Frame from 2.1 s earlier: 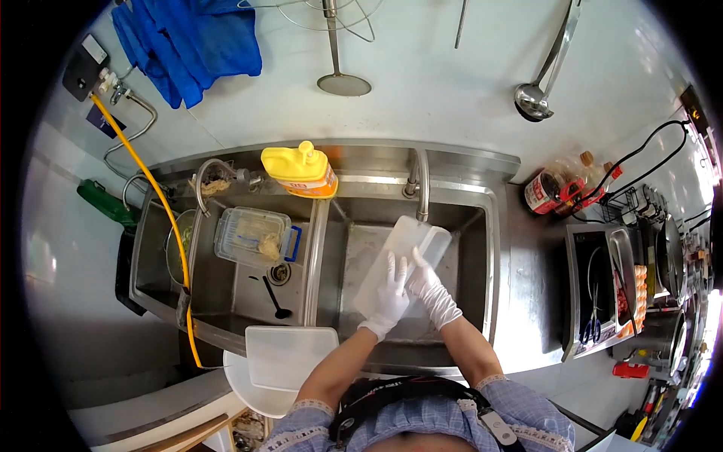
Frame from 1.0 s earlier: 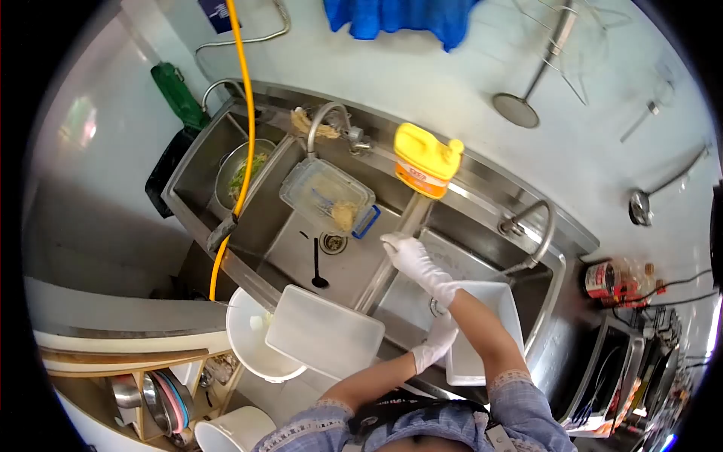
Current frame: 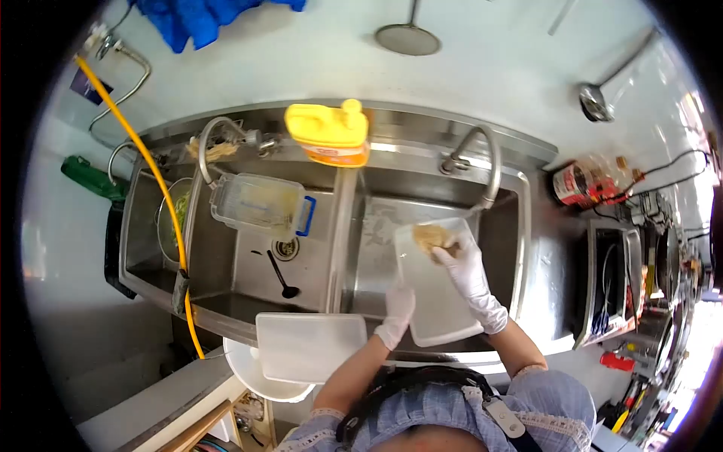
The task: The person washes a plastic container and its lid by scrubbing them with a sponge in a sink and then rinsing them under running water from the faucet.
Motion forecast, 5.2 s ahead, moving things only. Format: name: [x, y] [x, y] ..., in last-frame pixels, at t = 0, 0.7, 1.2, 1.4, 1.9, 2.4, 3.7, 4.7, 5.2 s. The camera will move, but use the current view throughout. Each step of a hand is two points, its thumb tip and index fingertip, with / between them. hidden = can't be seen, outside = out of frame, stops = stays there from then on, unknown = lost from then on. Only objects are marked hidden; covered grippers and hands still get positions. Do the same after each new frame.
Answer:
white rectangular plastic container: [441, 282] [464, 292] [471, 288] [474, 289] [464, 284] [465, 282] [454, 283] [436, 254] [429, 255]
tan scrubbing sponge: [429, 237] [435, 250] [444, 248] [450, 244] [428, 244] [431, 238] [449, 239] [441, 272] [443, 274]
left hand: [409, 288]/[407, 267] [426, 297]/[426, 270] [434, 294]/[434, 268] [436, 297]/[436, 271] [428, 293]/[428, 270] [429, 290]/[430, 266] [416, 291]/[418, 266] [400, 258]/[398, 230] [393, 258]/[394, 229]
right hand: [435, 251]/[443, 244] [430, 255]/[426, 247] [438, 256]/[437, 247] [443, 252]/[443, 244] [428, 238]/[422, 238] [427, 238]/[424, 239] [443, 245]/[445, 238] [427, 301]/[424, 297] [438, 297]/[434, 293]

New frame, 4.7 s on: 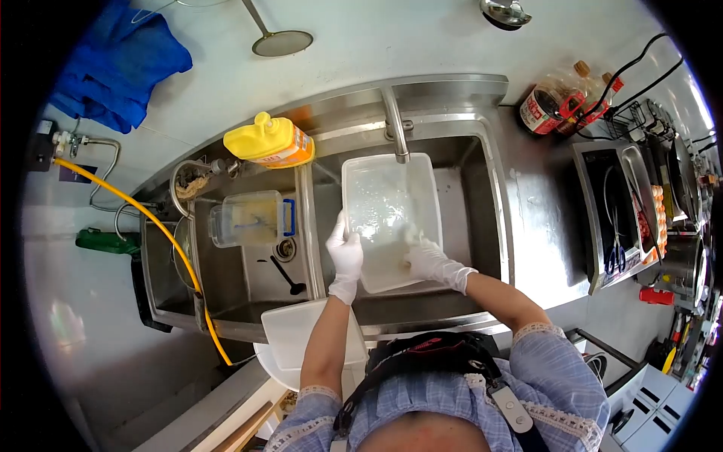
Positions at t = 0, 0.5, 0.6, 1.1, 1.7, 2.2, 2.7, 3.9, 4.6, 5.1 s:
white rectangular plastic container: [391, 221] [386, 224] [382, 223] [385, 212] [385, 203] [403, 216] [418, 214] [420, 203] [429, 205] [436, 201]
left hand: [356, 234]/[347, 209] [351, 235]/[344, 209] [350, 235]/[342, 209] [360, 229]/[354, 199] [384, 251]/[382, 240] [338, 231]/[334, 224] [355, 225]/[360, 219] [370, 173]/[373, 170] [391, 185]/[399, 181] [404, 183]/[412, 178]
right hand: [406, 270]/[404, 267] [414, 263]/[411, 261] [416, 248]/[410, 246] [428, 203]/[419, 208] [413, 186]/[401, 189] [463, 202]/[443, 204] [478, 224]/[454, 220] [463, 222]/[446, 219] [460, 234]/[446, 234] [464, 236]/[452, 236]

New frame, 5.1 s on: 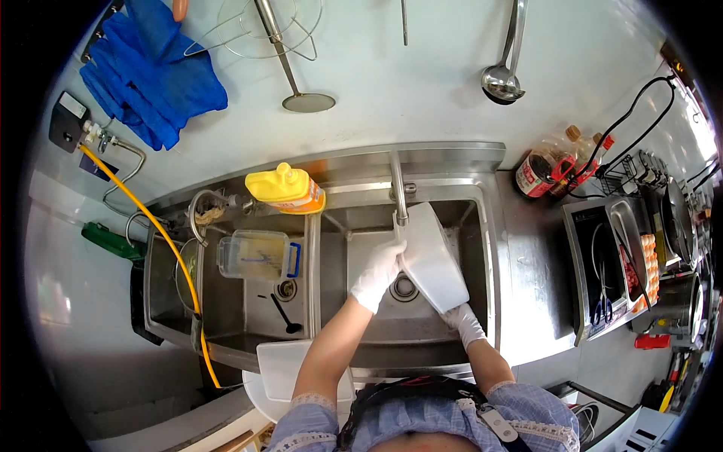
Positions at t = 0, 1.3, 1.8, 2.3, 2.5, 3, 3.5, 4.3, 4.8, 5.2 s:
white rectangular plastic container: [432, 259] [366, 271] [409, 261] [415, 256] [411, 253] [394, 256] [388, 278] [435, 255] [442, 228] [418, 257]
left hand: [403, 242]/[410, 237] [319, 293]/[323, 285] [356, 272]/[360, 268] [367, 236]/[368, 236] [355, 235]/[358, 238] [343, 274]/[341, 274] [337, 287]/[343, 296] [388, 276]/[397, 283] [392, 250]/[392, 244] [361, 251]/[359, 253]
right hand: [456, 292]/[445, 292] [420, 264]/[411, 263] [450, 286]/[443, 284] [453, 295]/[448, 294] [455, 288]/[451, 286] [456, 254]/[450, 254] [447, 252]/[447, 251] [480, 246]/[485, 235] [506, 260]/[510, 248] [488, 272]/[487, 270]

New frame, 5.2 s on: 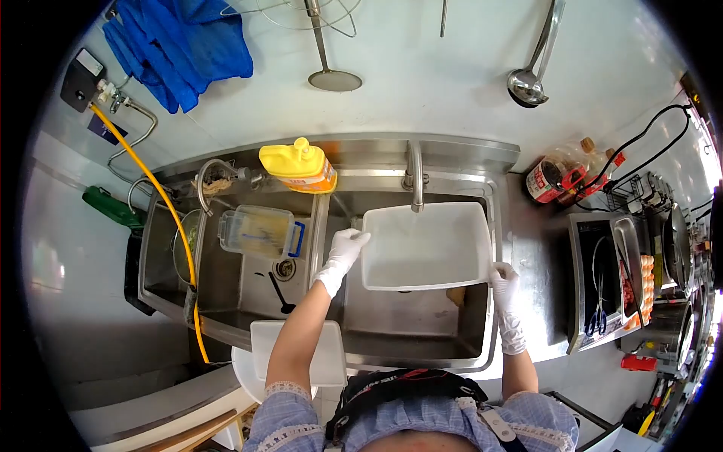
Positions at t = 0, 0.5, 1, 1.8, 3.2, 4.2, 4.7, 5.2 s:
white rectangular plastic container: [426, 246] [401, 273] [436, 275] [371, 245] [360, 252] [366, 257] [417, 238] [365, 250]
left hand: [369, 235]/[367, 237] [346, 259]/[344, 255] [378, 268]/[376, 267] [321, 270]/[313, 262] [335, 241]/[328, 238] [326, 243]/[321, 239] [363, 253]/[361, 252] [316, 228]/[310, 226]
right hand: [492, 269]/[491, 267] [470, 290]/[467, 293] [500, 271]/[497, 271] [424, 261]/[425, 254] [411, 227]/[406, 230] [415, 246]/[415, 248] [467, 222]/[471, 219] [428, 253]/[425, 253]

